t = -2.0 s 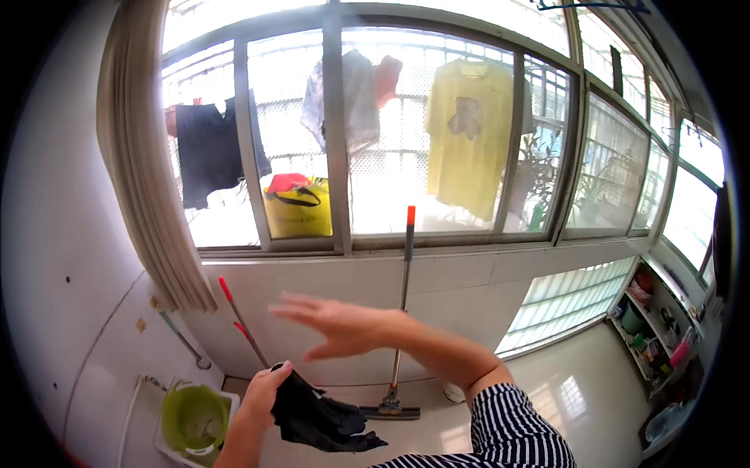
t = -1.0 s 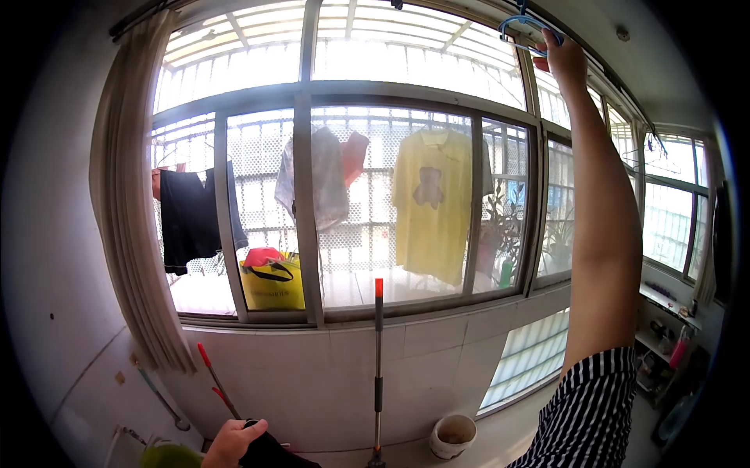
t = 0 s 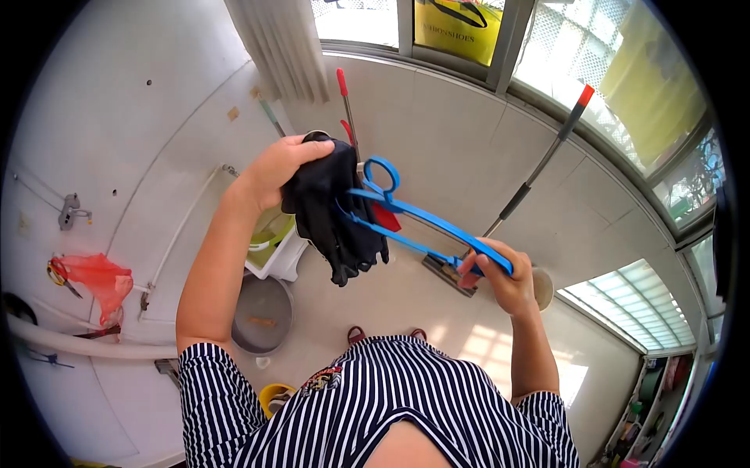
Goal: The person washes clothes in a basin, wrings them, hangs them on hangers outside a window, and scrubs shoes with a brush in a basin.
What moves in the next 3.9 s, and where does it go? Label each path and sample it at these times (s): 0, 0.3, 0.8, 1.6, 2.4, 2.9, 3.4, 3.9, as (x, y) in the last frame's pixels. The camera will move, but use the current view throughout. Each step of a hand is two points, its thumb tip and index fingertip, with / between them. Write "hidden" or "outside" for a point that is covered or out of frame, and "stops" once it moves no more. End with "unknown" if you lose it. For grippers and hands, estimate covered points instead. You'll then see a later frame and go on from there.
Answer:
black shirt with light piping: (334, 211) (326, 208) (321, 212) (272, 234) (341, 184) (354, 134) (359, 96) (401, 75)
blue plastic hanger: (404, 220) (398, 205) (395, 182) (287, 215) (320, 152) (292, 73) (293, 53) outside
left hand: (331, 138)/(340, 151) (336, 159)/(325, 152) (334, 141)/(322, 154) (202, 167)/(209, 176) (263, 153)/(262, 143) (251, 71)/(249, 62) (254, 18)/(247, 11) (290, 27)/(284, 10)
right hand: (480, 252)/(470, 241) (490, 228)/(468, 214) (518, 225)/(481, 198) (384, 190)/(385, 191) (320, 89)/(327, 80) (374, 53)/(375, 2) outside outside

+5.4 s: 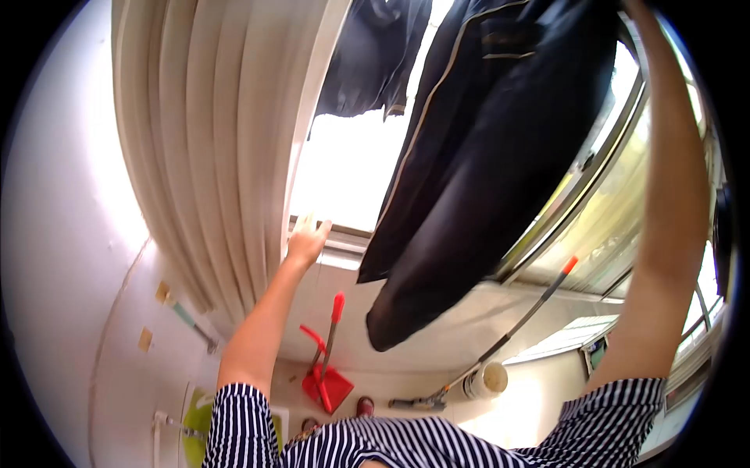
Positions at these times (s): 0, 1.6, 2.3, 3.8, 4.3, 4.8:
black shirt with light piping: (486, 164) (398, 92) (366, 185) hidden hidden hidden
left hand: (329, 219)/(316, 205) (340, 222)/(333, 205) outside (230, 460)/(230, 460) (220, 458)/(225, 447) (225, 455)/(226, 453)

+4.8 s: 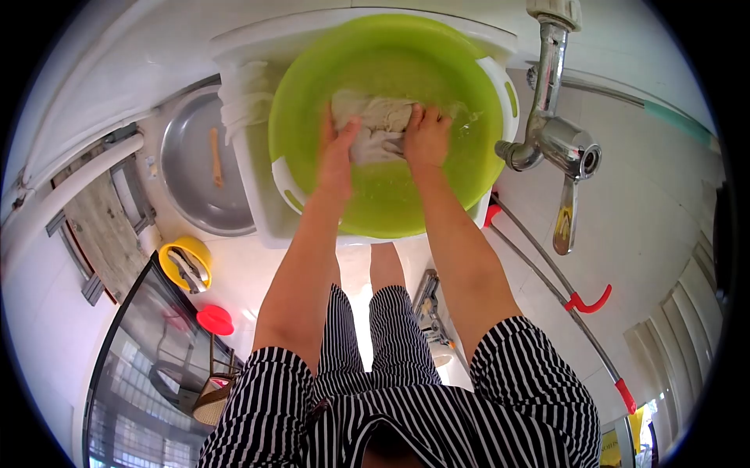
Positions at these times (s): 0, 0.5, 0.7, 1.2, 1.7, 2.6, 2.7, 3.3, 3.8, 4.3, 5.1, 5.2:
off-white cloth garment: (375, 126) (383, 110) (401, 116) (385, 93) (389, 108) (376, 102) (377, 108) (385, 125) (372, 126) (400, 129) (388, 107) (379, 103)
left hand: (357, 116)/(352, 108) (361, 129)/(347, 92) (338, 138)/(342, 106) (368, 100)/(338, 84) (420, 111)/(415, 88) (376, 120)/(355, 106) (397, 142)/(381, 123) (363, 90)/(356, 80) (352, 75)/(364, 77) (328, 97)/(320, 79) (364, 113)/(372, 91) (371, 125)/(384, 105)
right hand: (408, 109)/(421, 104) (417, 109)/(422, 105) (475, 120)/(460, 117) (386, 122)/(400, 92) (335, 173)/(351, 175) (375, 150)/(381, 119) (382, 146)/(394, 117) (421, 106)/(423, 105) (393, 111)/(414, 84) (492, 147)/(496, 142) (408, 145)/(421, 116) (394, 126)/(411, 86)

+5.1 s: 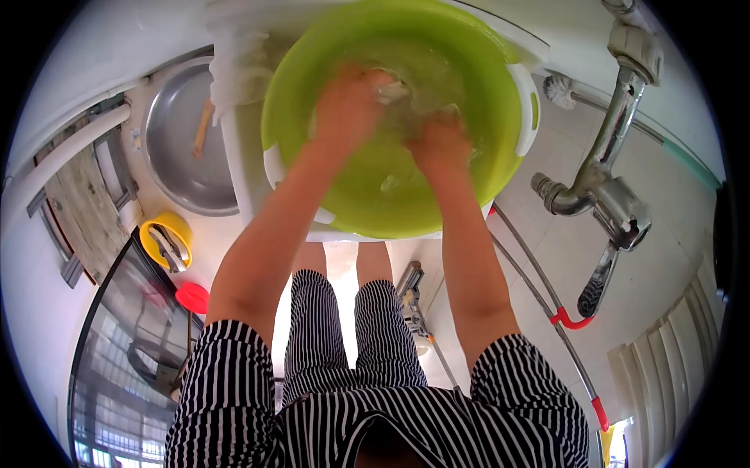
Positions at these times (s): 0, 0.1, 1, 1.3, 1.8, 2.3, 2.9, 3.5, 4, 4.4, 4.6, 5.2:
off-white cloth garment: (404, 99) (399, 96) (378, 83) (385, 134) (390, 101) (433, 154) (420, 180) (406, 162) (408, 132) (403, 182) (408, 182) (408, 178)
left hand: (372, 100)/(384, 78) (381, 116)/(399, 96) (362, 95)/(381, 95) (403, 94)/(410, 75) (376, 102)/(360, 93) (367, 114)/(415, 153) (383, 138)/(425, 150) (372, 126)/(419, 145) (431, 166)/(420, 163) (426, 164)/(424, 176) (421, 157)/(438, 163) (374, 140)/(398, 123)
right hand: (413, 139)/(431, 110) (404, 119)/(428, 79) (398, 124)/(404, 87) (367, 223)/(355, 185) (409, 111)/(422, 89) (450, 223)/(443, 219) (491, 152)/(487, 123) (430, 93)/(408, 91) (404, 95)/(412, 92) (425, 112)/(405, 97) (473, 129)/(451, 120) (416, 190)/(436, 186)

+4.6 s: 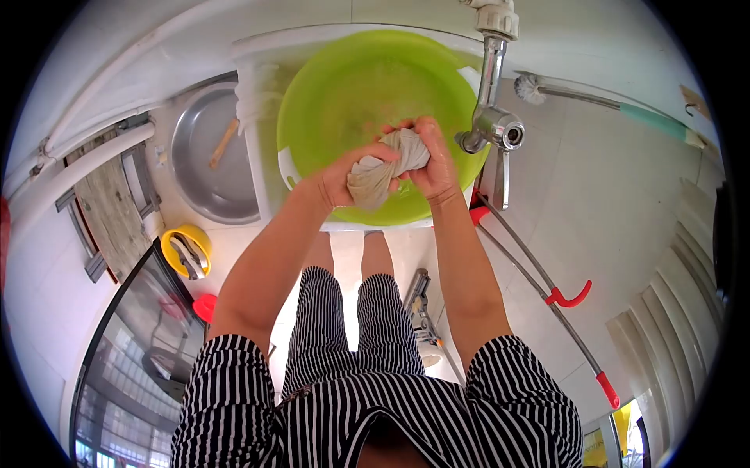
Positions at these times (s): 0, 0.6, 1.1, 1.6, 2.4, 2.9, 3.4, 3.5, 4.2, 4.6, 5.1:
off-white cloth garment: (384, 167) (381, 161) (403, 171) (422, 234) (400, 324) (424, 360) outside outside outside outside outside
left hand: (391, 146)/(409, 153) (356, 138)/(376, 126) (414, 179)/(412, 169) (433, 292)/(433, 293) (440, 379)/(431, 376) (446, 391)/(448, 389) unknown
right hand: (428, 121)/(413, 117) (382, 164)/(397, 161) (413, 135)/(396, 134) (382, 179)/(405, 201) (338, 292)/(373, 307) (321, 334)/(377, 337) unknown

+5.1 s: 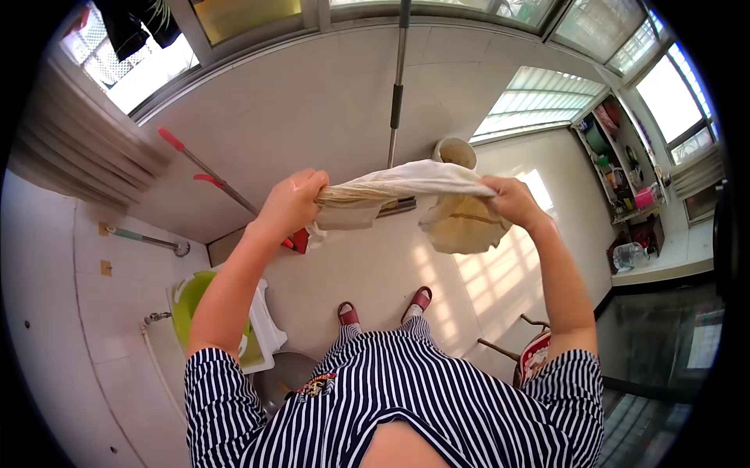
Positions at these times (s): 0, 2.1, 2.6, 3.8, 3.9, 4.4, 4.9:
off-white cloth garment: (416, 197) (529, 95) (562, 106) (593, 113) (595, 118) (624, 189) (639, 183)
left hand: (314, 194)/(317, 187) (532, 65)/(522, 55) (573, 90)/(566, 82) (593, 93)/(583, 86) (594, 97)/(585, 90) (613, 136)/(604, 126) (655, 144)/(658, 130)
right hand: (483, 191)/(484, 184) (617, 136)/(610, 100) (680, 125)/(677, 125) unknown

